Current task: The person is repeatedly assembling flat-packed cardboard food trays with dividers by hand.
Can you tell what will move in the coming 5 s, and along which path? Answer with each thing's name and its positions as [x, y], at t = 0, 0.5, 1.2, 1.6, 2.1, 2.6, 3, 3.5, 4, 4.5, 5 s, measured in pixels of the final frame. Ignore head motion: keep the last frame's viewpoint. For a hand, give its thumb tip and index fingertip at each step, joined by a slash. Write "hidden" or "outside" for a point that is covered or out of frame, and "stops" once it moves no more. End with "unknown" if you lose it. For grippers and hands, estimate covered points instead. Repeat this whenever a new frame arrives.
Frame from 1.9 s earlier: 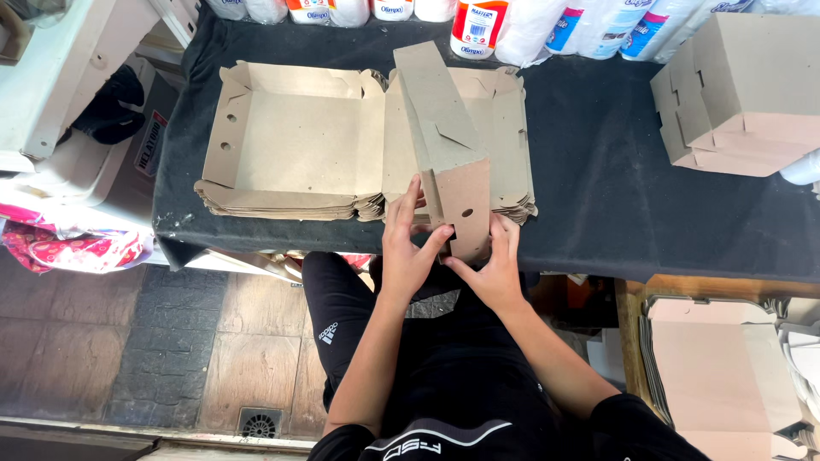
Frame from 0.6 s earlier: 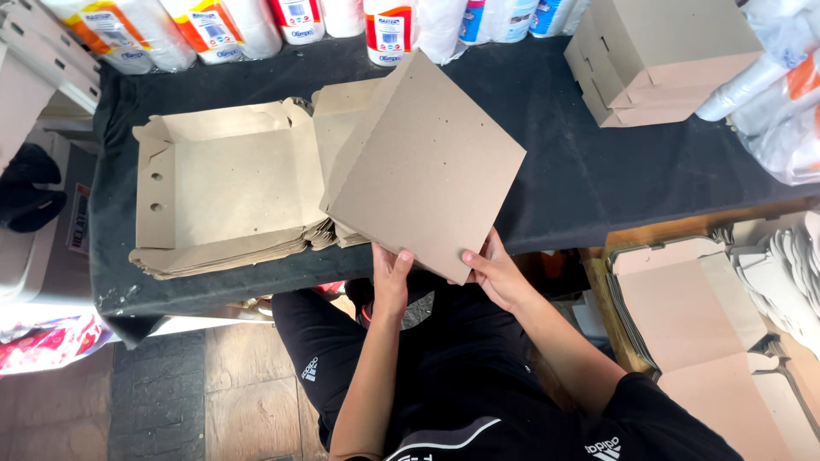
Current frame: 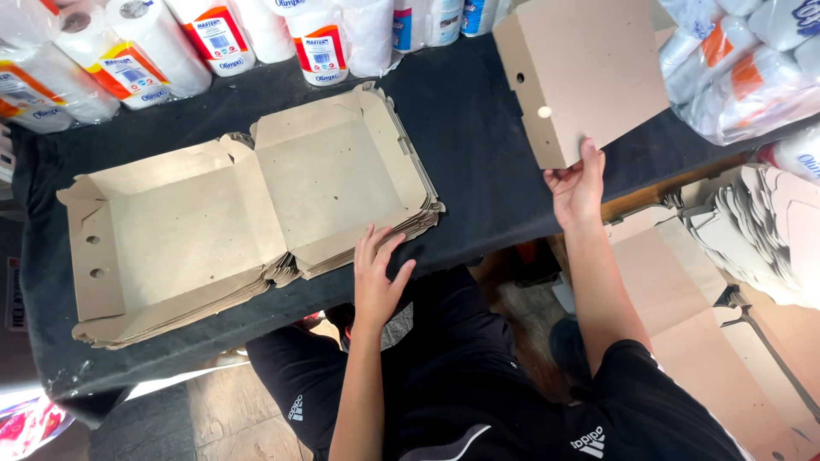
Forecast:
brown cardboard clamshell box: [587, 74] [643, 19] [617, 1] [570, 37] stops
brown cardboard clamshell box: [256, 205] [256, 205] [256, 205] [256, 205] [256, 205] [258, 207] [266, 223] [276, 248] [281, 249] [283, 255] [288, 252]
left hand: [415, 262]/[405, 235] [394, 257]/[394, 242] [389, 256]/[392, 249] [370, 246]/[374, 240] [355, 242]/[351, 232] [335, 223]/[341, 207] [336, 237]/[351, 220] [356, 248]/[372, 235] [366, 255]/[380, 243] [369, 283]/[383, 276] [366, 304]/[380, 301]
right hand: [590, 141]/[584, 152] [636, 54]/[630, 84] [607, 34]/[612, 35] [555, 77]/[557, 75] [447, 183]/[442, 176] [421, 198]/[419, 184] [447, 187]/[439, 196] [426, 217]/[436, 187] [419, 234]/[434, 186] [437, 197]/[432, 177] [426, 145]/[416, 138]

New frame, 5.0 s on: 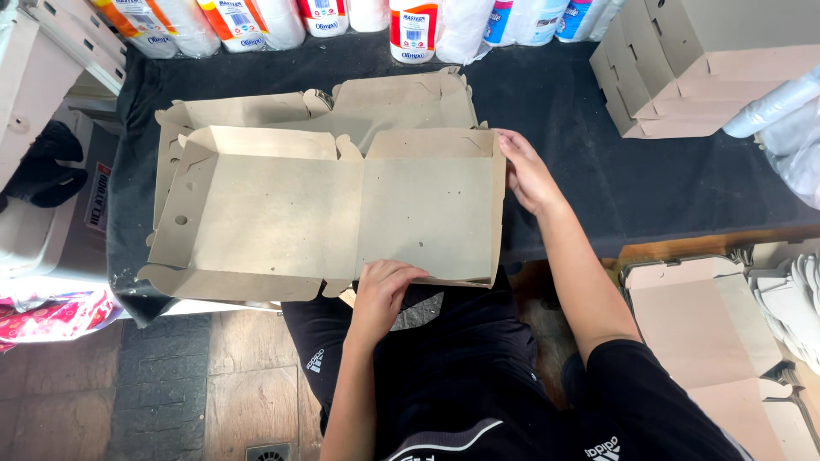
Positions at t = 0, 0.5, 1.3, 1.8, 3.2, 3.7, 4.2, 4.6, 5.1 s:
brown cardboard clamshell box: [343, 213] [343, 211] [345, 211] [366, 196] [421, 182] [421, 189] [424, 190] [426, 189] [425, 181]
left hand: [410, 277]/[425, 277] [412, 272]/[425, 272] [415, 275]/[427, 270] [406, 264]/[416, 260] [385, 276]/[372, 259] [385, 252]/[377, 258] [402, 243]/[392, 248] [401, 240]/[392, 244] [413, 240]/[403, 241]
right hand: [503, 137]/[493, 130] [497, 140]/[487, 143] [483, 146]/[484, 138] [538, 127]/[515, 136] [491, 211]/[481, 204] [459, 216]/[433, 210] [439, 226]/[447, 212] [438, 225]/[445, 212] [427, 232]/[443, 215]

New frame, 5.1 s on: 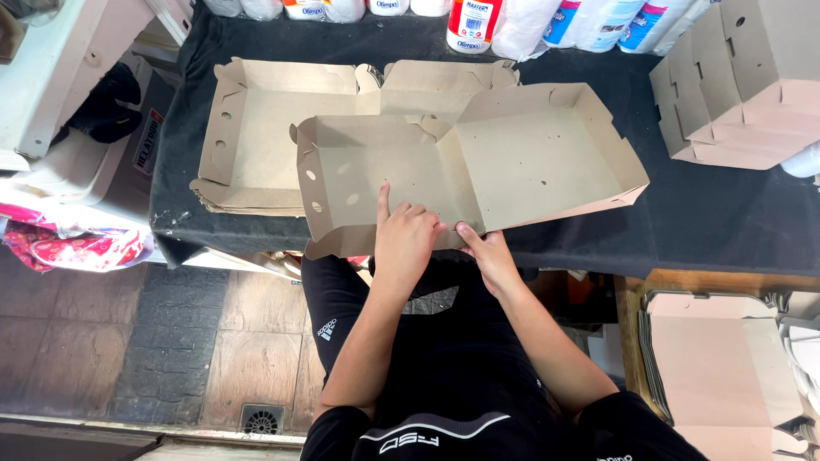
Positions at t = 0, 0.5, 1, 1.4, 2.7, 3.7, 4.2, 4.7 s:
brown cardboard clamshell box: [464, 170] [464, 169] [467, 163] [471, 165] [514, 157] [523, 156] stops
left hand: [443, 226]/[432, 226] [445, 220]/[441, 216] [391, 225]/[343, 216] [443, 220]/[396, 199] [497, 239]/[499, 220] [505, 249]/[492, 213] [509, 252]/[500, 223] [505, 257]/[496, 235]
right hand: [456, 222]/[474, 208] [484, 212]/[479, 204] [496, 213]/[481, 205] [494, 234]/[465, 233] [509, 243]/[506, 222] [511, 252]/[521, 230] [527, 230]/[528, 215] [540, 223]/[525, 203]

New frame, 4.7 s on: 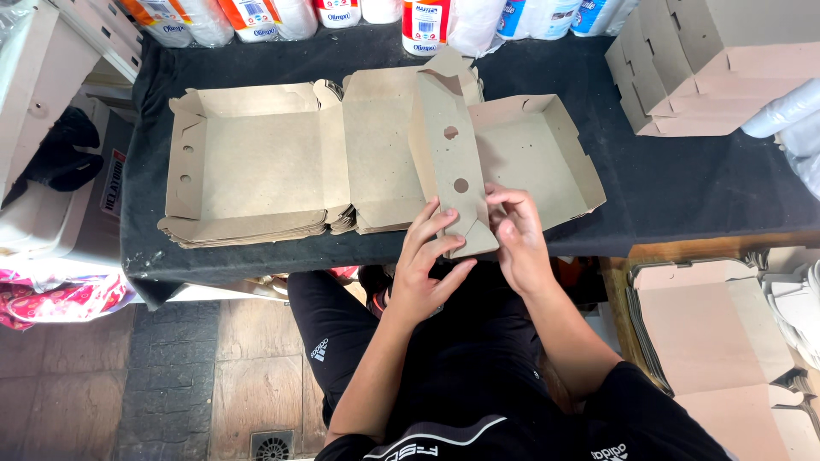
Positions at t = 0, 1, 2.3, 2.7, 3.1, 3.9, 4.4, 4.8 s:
brown cardboard clamshell box: [484, 159] [475, 173] [452, 190] [451, 193] [448, 197] [449, 198] [450, 191] [449, 187]
left hand: [477, 258]/[464, 239] [463, 272]/[452, 260] [395, 269]/[361, 267] [357, 262]/[333, 271] [338, 266]/[324, 274] [334, 260]/[323, 265] [358, 256]/[335, 257] [363, 254]/[336, 255]
right hand: [505, 221]/[490, 202] [455, 98]/[443, 49] [452, 100]/[450, 88] [450, 140]/[451, 115] [452, 130]/[451, 123] [461, 146]/[451, 140] [455, 141]/[445, 141] [456, 137]/[447, 135]

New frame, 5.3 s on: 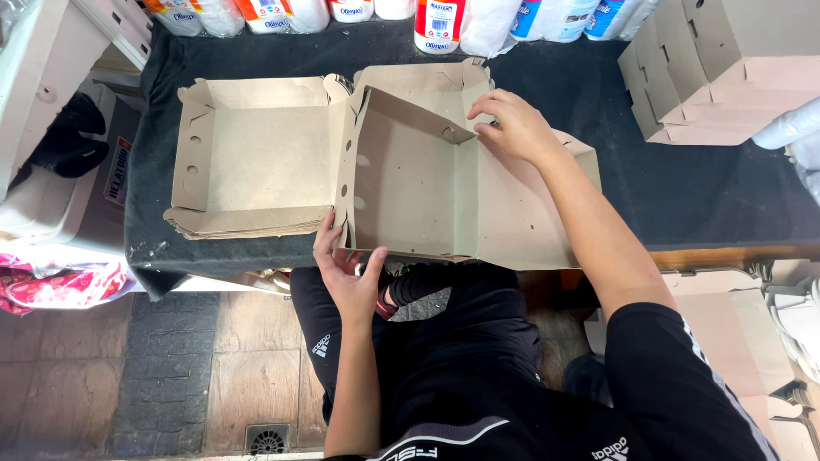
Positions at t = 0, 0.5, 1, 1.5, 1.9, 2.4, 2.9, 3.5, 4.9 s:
brown cardboard clamshell box: [464, 183] [473, 181] [498, 175] [549, 167] [568, 161] [548, 164] [468, 166] [465, 195] [501, 172]
left hand: [384, 248]/[338, 232] [399, 250]/[349, 225] [419, 236]/[375, 201] [475, 241]/[460, 209] [516, 251]/[519, 227] [529, 268]/[520, 238] [474, 249]/[428, 214] [471, 285]/[437, 260] [499, 276]/[498, 270]
right hand: [477, 128]/[470, 121] [591, 149]/[602, 130] [621, 183]/[605, 189] [644, 168]/[635, 150] [594, 183]/[594, 145] [567, 187]/[562, 147] [495, 240]/[492, 222] [509, 251]/[449, 269] [517, 234]/[516, 224]

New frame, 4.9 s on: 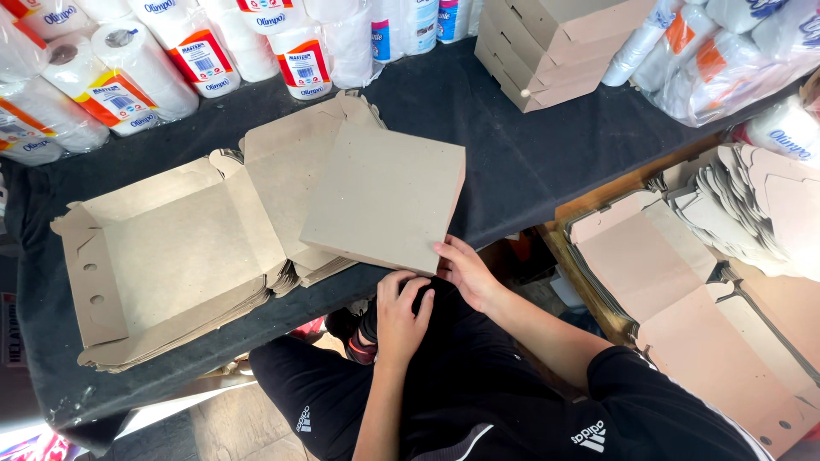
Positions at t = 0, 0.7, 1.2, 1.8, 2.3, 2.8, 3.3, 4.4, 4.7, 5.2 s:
brown cardboard clamshell box: [387, 199] [590, 15] outside outside outside stops
brown cardboard clamshell box: [246, 220] [246, 220] [246, 220] [246, 220] [246, 220] [246, 220] [251, 226] [265, 239] stops
left hand: [430, 289]/[428, 283] [421, 219]/[423, 210] [448, 208]/[447, 195] [453, 206]/[452, 191] [397, 239]/[389, 218] [379, 241]/[371, 230] [366, 219]/[364, 225] [376, 227]/[375, 231] [376, 224]/[378, 227] [382, 235]/[382, 235]
right hand: [433, 243]/[432, 233] [598, 50]/[619, 52] outside/[610, 17] outside [536, 74]/[555, 64] [415, 204]/[415, 190] [411, 203]/[406, 198] [393, 206]/[408, 174] [394, 218]/[408, 180] [384, 225]/[393, 185]

